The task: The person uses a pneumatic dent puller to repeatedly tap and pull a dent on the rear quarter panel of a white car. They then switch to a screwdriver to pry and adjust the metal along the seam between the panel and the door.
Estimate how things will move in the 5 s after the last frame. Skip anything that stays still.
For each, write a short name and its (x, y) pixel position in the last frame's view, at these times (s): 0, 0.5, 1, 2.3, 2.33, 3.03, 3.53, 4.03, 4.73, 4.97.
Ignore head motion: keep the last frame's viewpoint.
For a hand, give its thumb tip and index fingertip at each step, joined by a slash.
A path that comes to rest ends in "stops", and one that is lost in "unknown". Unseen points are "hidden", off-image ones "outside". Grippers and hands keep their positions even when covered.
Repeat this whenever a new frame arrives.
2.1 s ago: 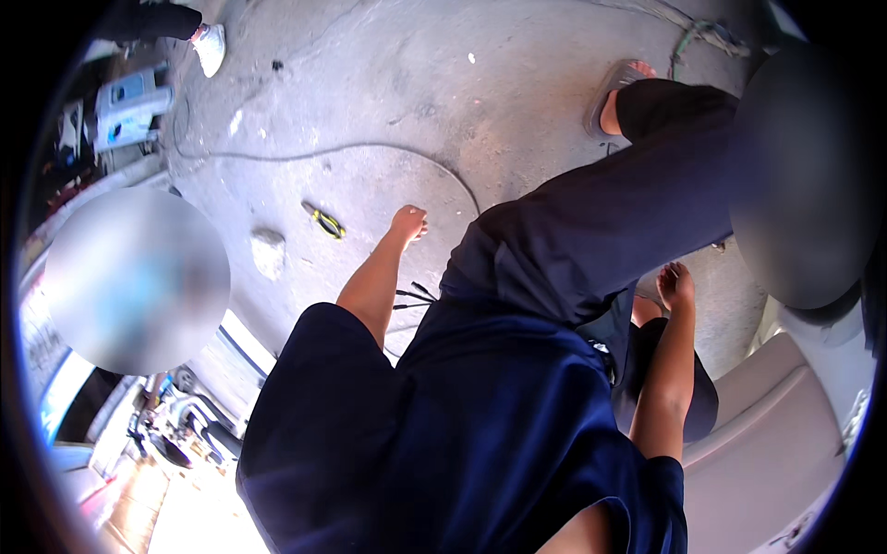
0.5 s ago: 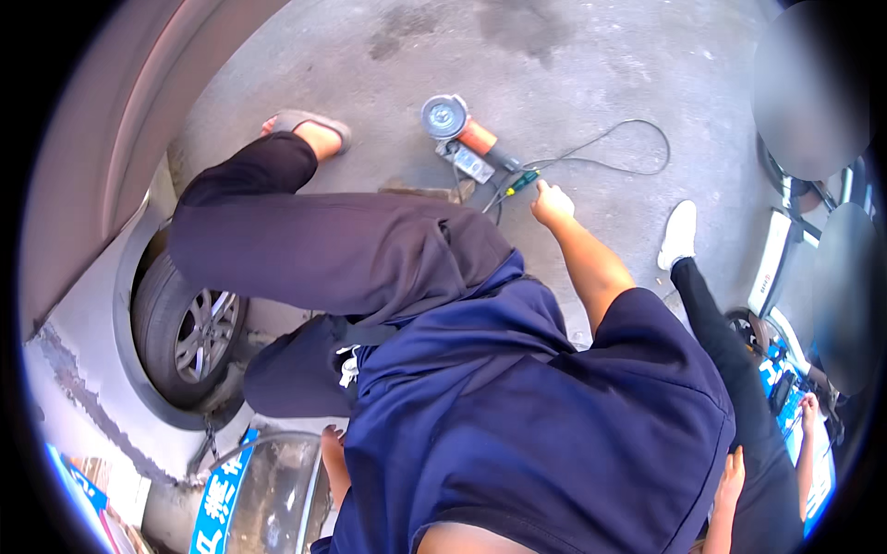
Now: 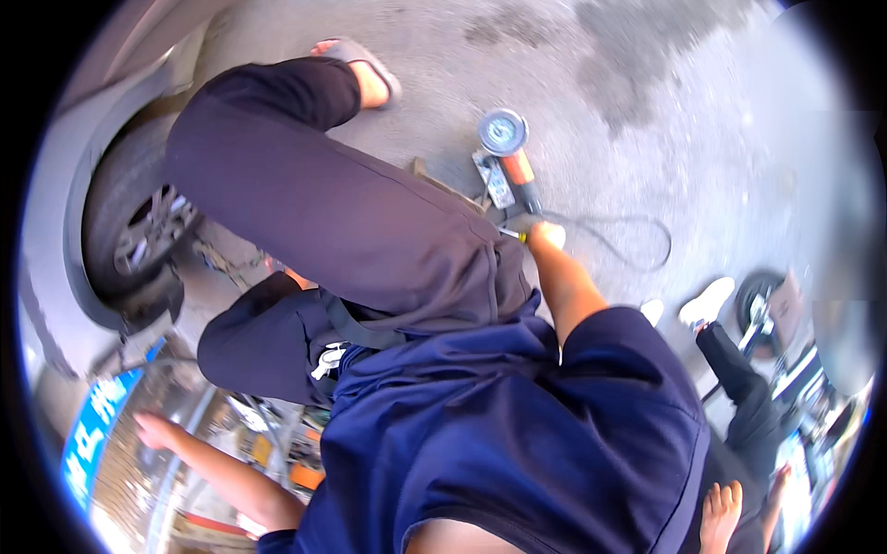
long screwdriver with green and yellow handle: (518, 235) (539, 208) (655, 47) hidden hidden hidden hidden hidden hidden hidden
left hand: (136, 403)/(143, 404) (132, 290)/(136, 286) (123, 236)/(127, 230) (84, 153)/(70, 149) (85, 151)/(69, 149) (87, 140)/(66, 149) (79, 142)/(64, 148) (80, 141)/(62, 151) (85, 139)/(67, 149) (86, 135)/(69, 144)
right hand: (535, 233)/(539, 236) (548, 287)/(554, 288) (745, 186)/(755, 174) (71, 139)/(75, 120) (70, 138)/(74, 118) unknown

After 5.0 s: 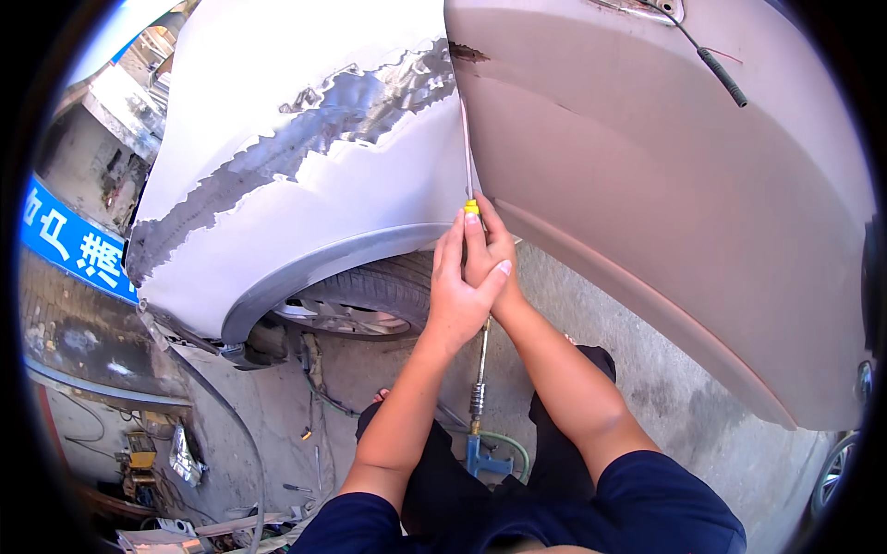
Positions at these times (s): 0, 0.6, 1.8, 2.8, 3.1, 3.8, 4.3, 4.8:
long screwdriver with green and yellow handle: (470, 187) (462, 176) (455, 169) (466, 148) (465, 151) (478, 149) (474, 156) (452, 158)
left hand: (500, 257)/(457, 209) (498, 255)/(452, 204) (496, 248)/(445, 196) (511, 217)/(452, 166) (499, 224)/(454, 171) (471, 211)/(481, 170) (483, 207)/(467, 171) (479, 212)/(440, 172)
right hand: (469, 211)/(473, 189) (462, 205)/(468, 182) (460, 197)/(448, 180) (468, 168)/(452, 144) (459, 176)/(455, 143) (478, 187)/(473, 149) (479, 185)/(476, 139) (445, 173)/(448, 138)

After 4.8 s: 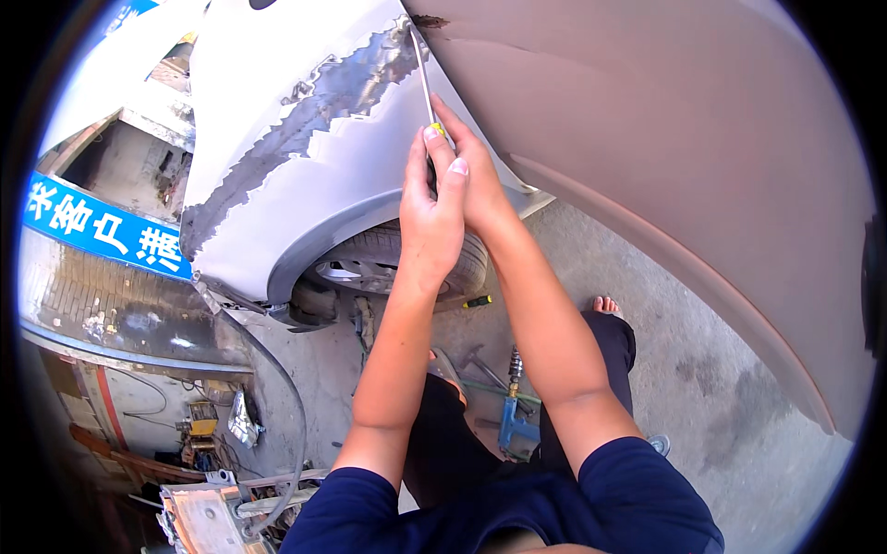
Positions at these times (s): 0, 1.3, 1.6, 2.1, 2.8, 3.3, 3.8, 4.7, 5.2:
long screwdriver with green and yellow handle: (432, 118) (413, 125) (412, 125) (408, 125) (401, 114) (409, 132) (407, 121) (409, 125) (405, 118)
left hand: (456, 163)/(426, 132) (433, 179)/(403, 145) (430, 178)/(401, 145) (427, 175)/(398, 142) (417, 161)/(390, 130) (423, 174)/(395, 145) (417, 165)/(396, 135) (418, 166)/(399, 136) (417, 160)/(395, 129)
right hand: (427, 132)/(433, 101) (410, 144)/(418, 111) (409, 142)/(417, 108) (402, 145)/(407, 114) (396, 133)/(399, 106) (405, 144)/(412, 114) (402, 141)/(408, 113) stops

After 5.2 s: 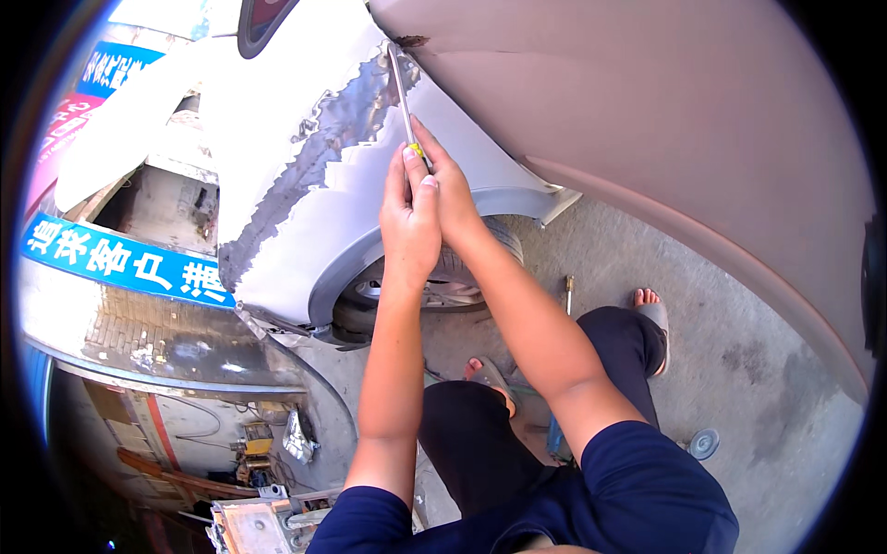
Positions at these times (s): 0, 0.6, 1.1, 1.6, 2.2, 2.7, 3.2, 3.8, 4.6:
long screwdriver with green and yellow handle: (410, 138) (409, 145) (406, 146) (415, 150) (410, 146) (414, 145) (418, 142) (420, 132) (434, 129)
left hand: (426, 179)/(403, 151) (421, 184)/(402, 156) (420, 183)/(401, 157) (429, 184)/(413, 158) (393, 73)/(411, 91) (397, 58)/(408, 81) (409, 90)/(394, 109) (408, 94)/(407, 109) (407, 89)/(421, 102)
right hand: (406, 159)/(413, 127) (404, 165)/(411, 131) (401, 161)/(406, 132) (411, 166)/(416, 137) (411, 160)/(405, 143) (412, 154)/(404, 156) (407, 156)/(402, 157) (419, 157)/(413, 159) (438, 151)/(437, 162)

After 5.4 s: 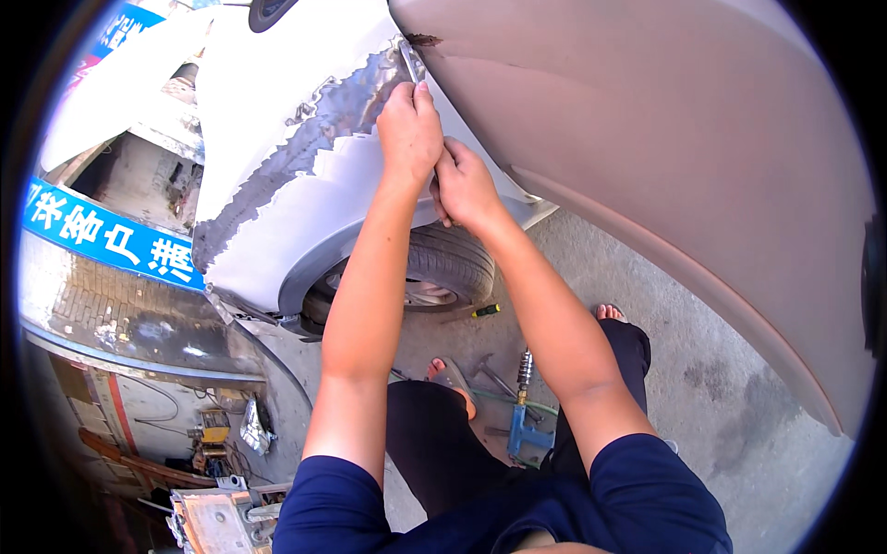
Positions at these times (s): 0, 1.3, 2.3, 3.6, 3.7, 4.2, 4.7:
long screwdriver with green and yellow handle: (432, 127) (457, 132) (450, 139) (454, 140) (455, 144) (467, 150) (475, 154)
left hand: (419, 85)/(422, 100) (445, 102)/(457, 115) (437, 101)/(449, 117) (441, 101)/(455, 117) (441, 101)/(454, 117) (447, 96)/(458, 113) (452, 102)/(466, 121)
right hand: (436, 145)/(426, 164) (464, 157)/(468, 173) (452, 157)/(456, 176) (456, 156)/(459, 173) (455, 158)/(455, 182) (558, 265)/(521, 263) (538, 187)/(493, 190)

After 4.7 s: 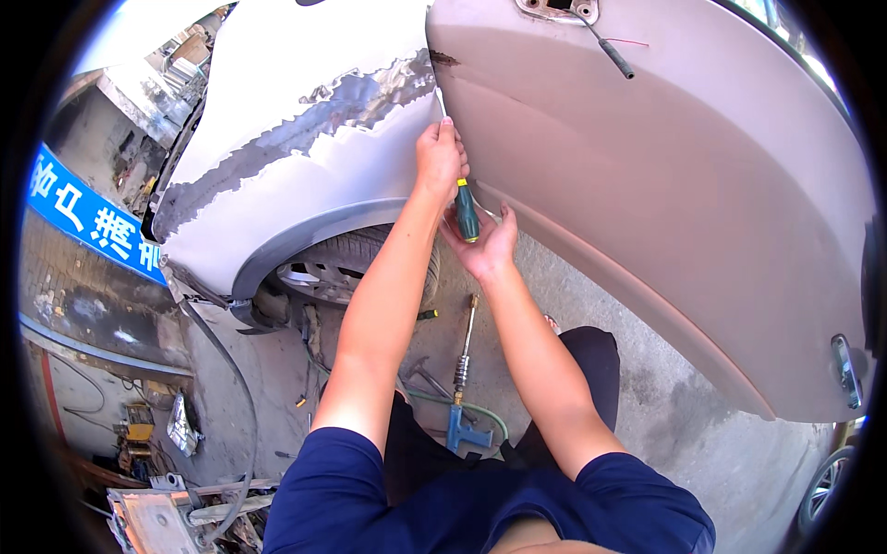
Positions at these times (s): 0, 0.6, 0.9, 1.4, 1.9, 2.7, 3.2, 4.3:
long screwdriver with green and yellow handle: (457, 166) (451, 159) (448, 160) (446, 150) (452, 292) (448, 292) (445, 292) (452, 159)
left hand: (448, 117)/(456, 136) (442, 110)/(451, 131) (443, 109)/(450, 130) (439, 92)/(445, 113) (441, 252)/(449, 271) (477, 275)/(479, 294) (428, 245)/(442, 257) (452, 149)/(466, 164)
right hand: (503, 202)/(462, 201) (469, 175)/(451, 195) (465, 176)/(444, 195) (485, 193)/(440, 189) (609, 344)/(582, 348) (627, 326)/(587, 325) (525, 272)/(510, 287) (473, 190)/(453, 213)

